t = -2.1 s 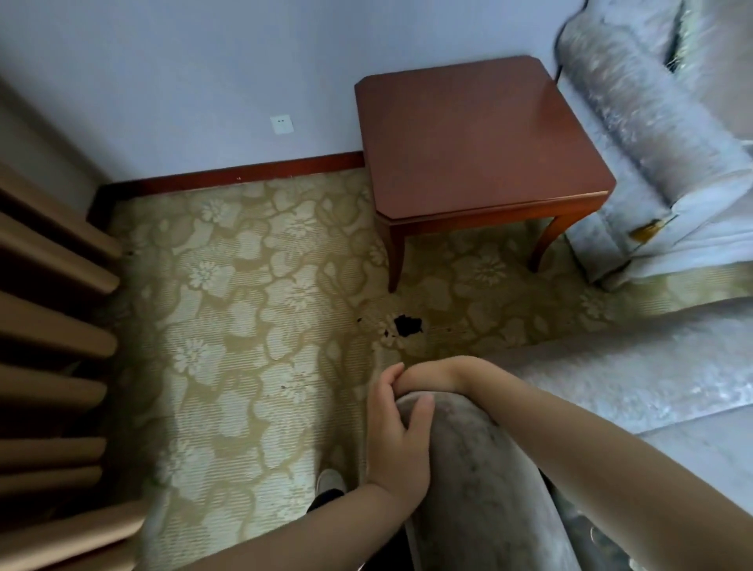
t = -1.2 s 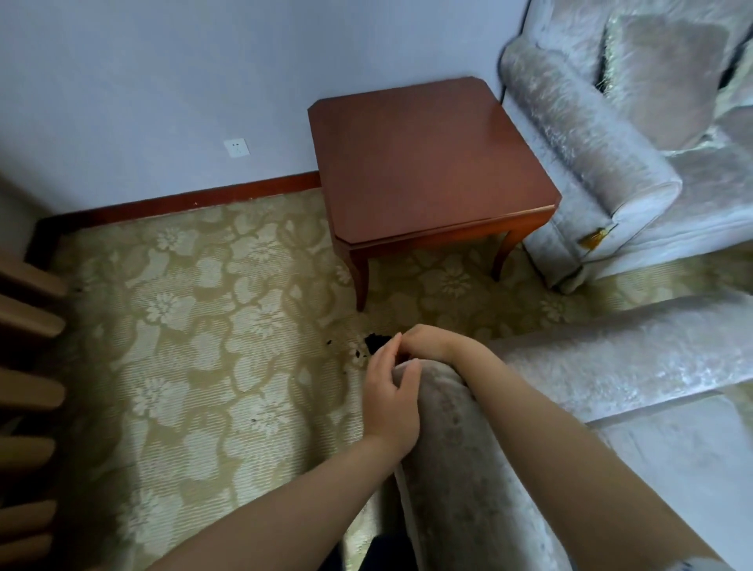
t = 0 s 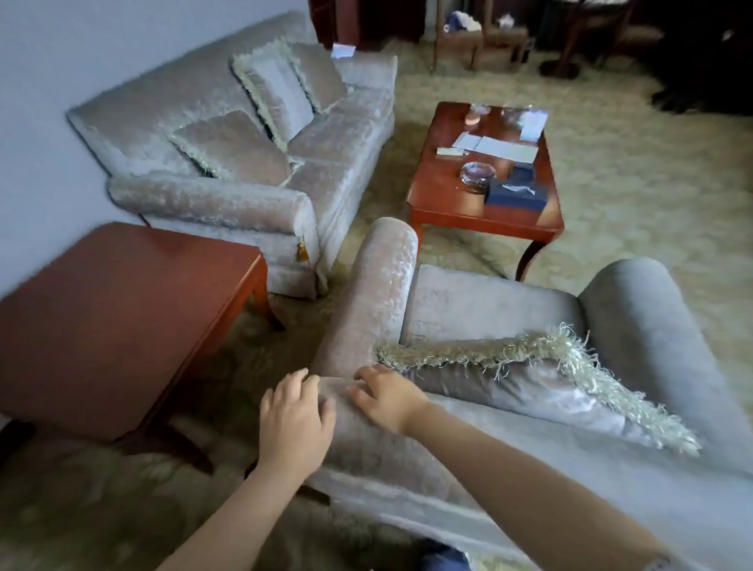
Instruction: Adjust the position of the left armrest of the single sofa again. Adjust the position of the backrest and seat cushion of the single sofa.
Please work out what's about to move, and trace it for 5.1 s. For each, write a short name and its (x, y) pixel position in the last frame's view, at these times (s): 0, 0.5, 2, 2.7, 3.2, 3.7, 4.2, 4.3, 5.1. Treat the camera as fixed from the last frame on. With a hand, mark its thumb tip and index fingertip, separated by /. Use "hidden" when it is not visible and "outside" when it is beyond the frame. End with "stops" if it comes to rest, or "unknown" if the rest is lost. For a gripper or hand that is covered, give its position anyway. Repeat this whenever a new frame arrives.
grey velvet armchair: (518, 394) (518, 394) (518, 394) (518, 394) (566, 372) (598, 356) (690, 359) (690, 359) (640, 427)
left hand: (322, 409)/(311, 388) (512, 459)/(490, 416) outside/(748, 363) (728, 329)/(689, 330) (671, 314)/(642, 330) (665, 321)/(645, 333) outside outside outside
right hand: (350, 387)/(359, 378) (625, 461)/(643, 442) outside outside/(727, 275) (656, 301)/(630, 290) (651, 302)/(631, 296) (680, 316)/(651, 310) (718, 349)/(683, 342) outside

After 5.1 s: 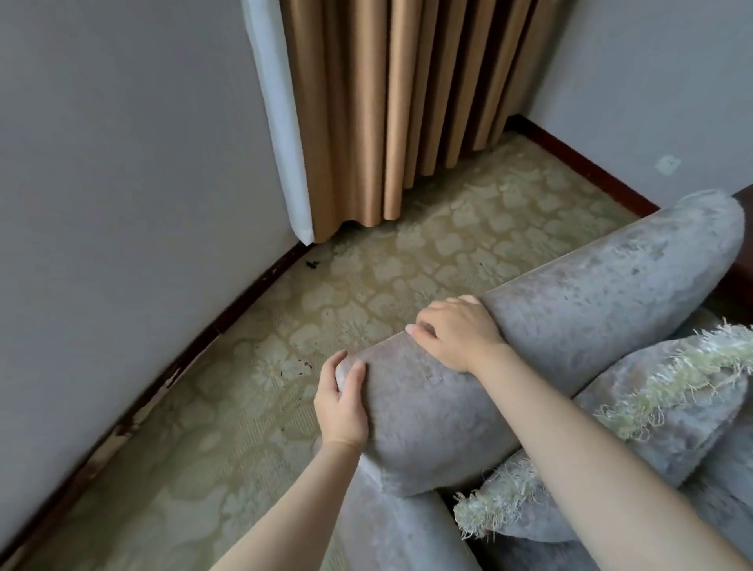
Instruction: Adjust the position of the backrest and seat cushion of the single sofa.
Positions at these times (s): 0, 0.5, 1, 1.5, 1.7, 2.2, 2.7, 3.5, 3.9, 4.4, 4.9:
grey velvet armchair: (576, 400) (555, 378) (560, 394) (557, 388) (558, 401) (546, 501) stops
left hand: (363, 361)/(355, 349) (361, 356)/(365, 360) (365, 367)/(367, 375) (360, 353)/(364, 368) (356, 348)/(361, 369) (400, 386)/(379, 333) (427, 546)/(407, 461) outside outside outside outside
right hand: (408, 323)/(429, 336) (415, 321)/(441, 333) (414, 324)/(436, 333) (415, 315)/(439, 328) (417, 311)/(437, 327) (441, 466)/(471, 416) outside outside outside outside outside

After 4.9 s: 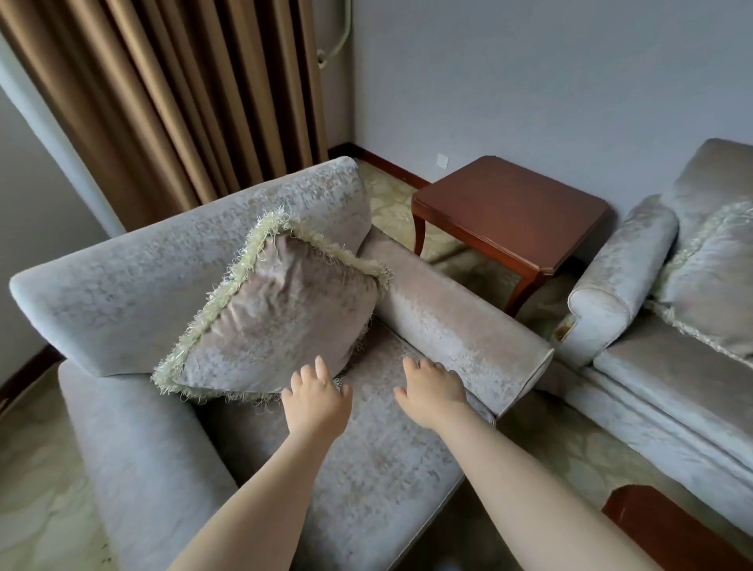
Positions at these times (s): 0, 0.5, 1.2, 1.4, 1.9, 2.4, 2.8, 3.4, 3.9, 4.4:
grey velvet armchair: (282, 389) (282, 389) (282, 389) (282, 389) (282, 389) (282, 389) (282, 389) (321, 385) (333, 380) (330, 364)
left hand: (342, 376)/(315, 354) (428, 298)/(400, 292) (406, 311)/(389, 323) (438, 320)/(425, 337) (454, 351)/(448, 373) (464, 333)/(464, 359) (461, 334)/(462, 359) (453, 340)/(464, 360) (461, 332)/(471, 347) (429, 311)/(436, 333)
right hand: (398, 382)/(408, 364) (470, 288)/(465, 275) (439, 286)/(429, 280) (449, 284)/(435, 280) (452, 317)/(439, 314) (434, 308)/(416, 313) (436, 318)/(423, 324) (431, 328)/(421, 327) (423, 305)/(417, 308) (398, 283)/(393, 284)

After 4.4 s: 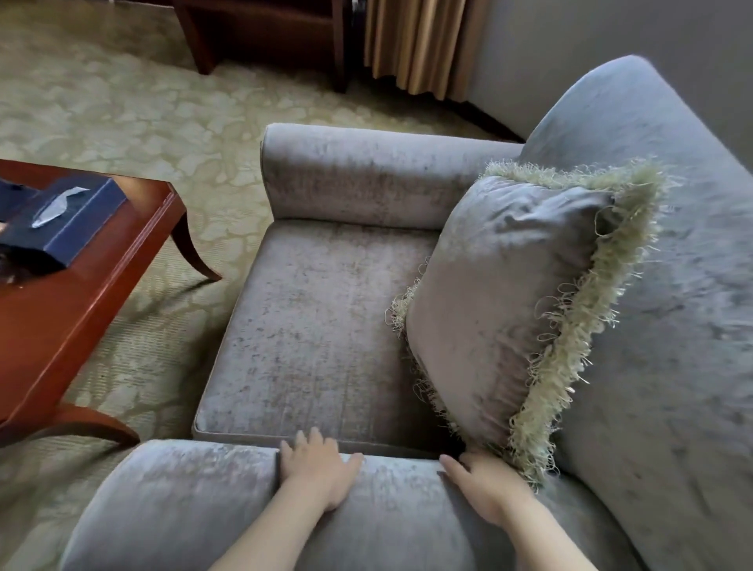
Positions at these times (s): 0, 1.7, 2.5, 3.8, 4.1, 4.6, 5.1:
grey velvet armchair: (429, 336) hidden (411, 348) (419, 351) stops

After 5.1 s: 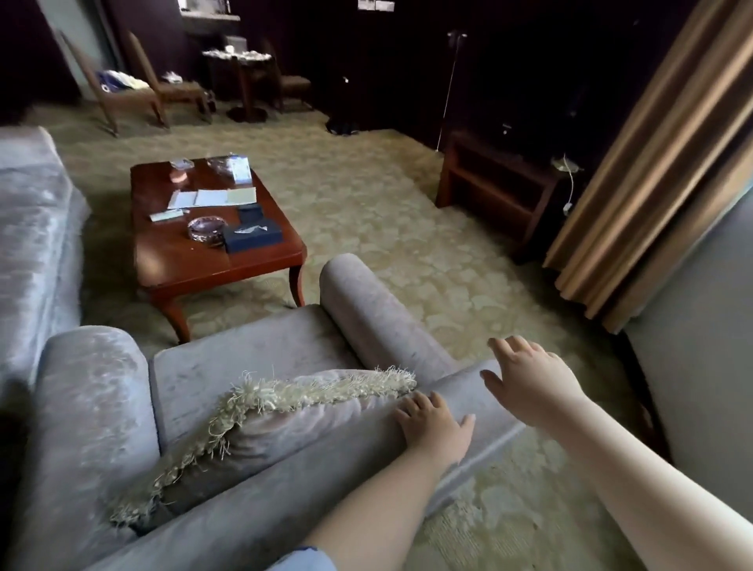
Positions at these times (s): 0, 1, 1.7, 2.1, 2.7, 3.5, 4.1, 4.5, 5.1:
left hand: (467, 415)/(426, 396) (484, 365)/(455, 360) (421, 301)/(410, 316) (380, 303)/(375, 322) (356, 290)/(354, 309) (502, 369)/(530, 419) (537, 484)/(523, 530) outside outside/(265, 525)
right hand: (477, 363)/(488, 338) (432, 275)/(422, 266) (416, 235)/(402, 230) (372, 257)/(361, 261) (333, 270)/(318, 277) (463, 408)/(430, 420) (441, 507)/(368, 453) (426, 501)/(378, 446) (417, 502)/(377, 432)

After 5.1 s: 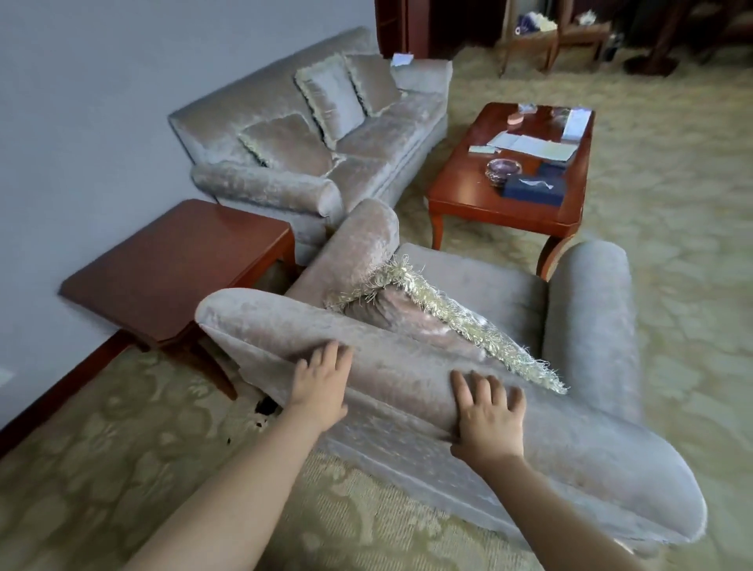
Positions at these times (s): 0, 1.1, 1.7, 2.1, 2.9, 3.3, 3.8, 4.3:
grey velvet armchair: (447, 359) (403, 351) (384, 342) (378, 337) (426, 353) (425, 351) (368, 303) (357, 309)
left hand: (348, 400)/(348, 340) (304, 372)/(328, 318) (261, 375)/(283, 321) (334, 401)/(340, 325) (508, 453)/(514, 375) (341, 381)/(324, 309) (252, 353)/(266, 313) (246, 348)/(263, 306)
right hand: (448, 443)/(458, 368) (326, 406)/(373, 356) (289, 387)/(325, 338) (385, 442)/(416, 370) (536, 484)/(569, 404) (365, 406)/(384, 338) (241, 345)/(270, 286) (240, 340)/(269, 287)

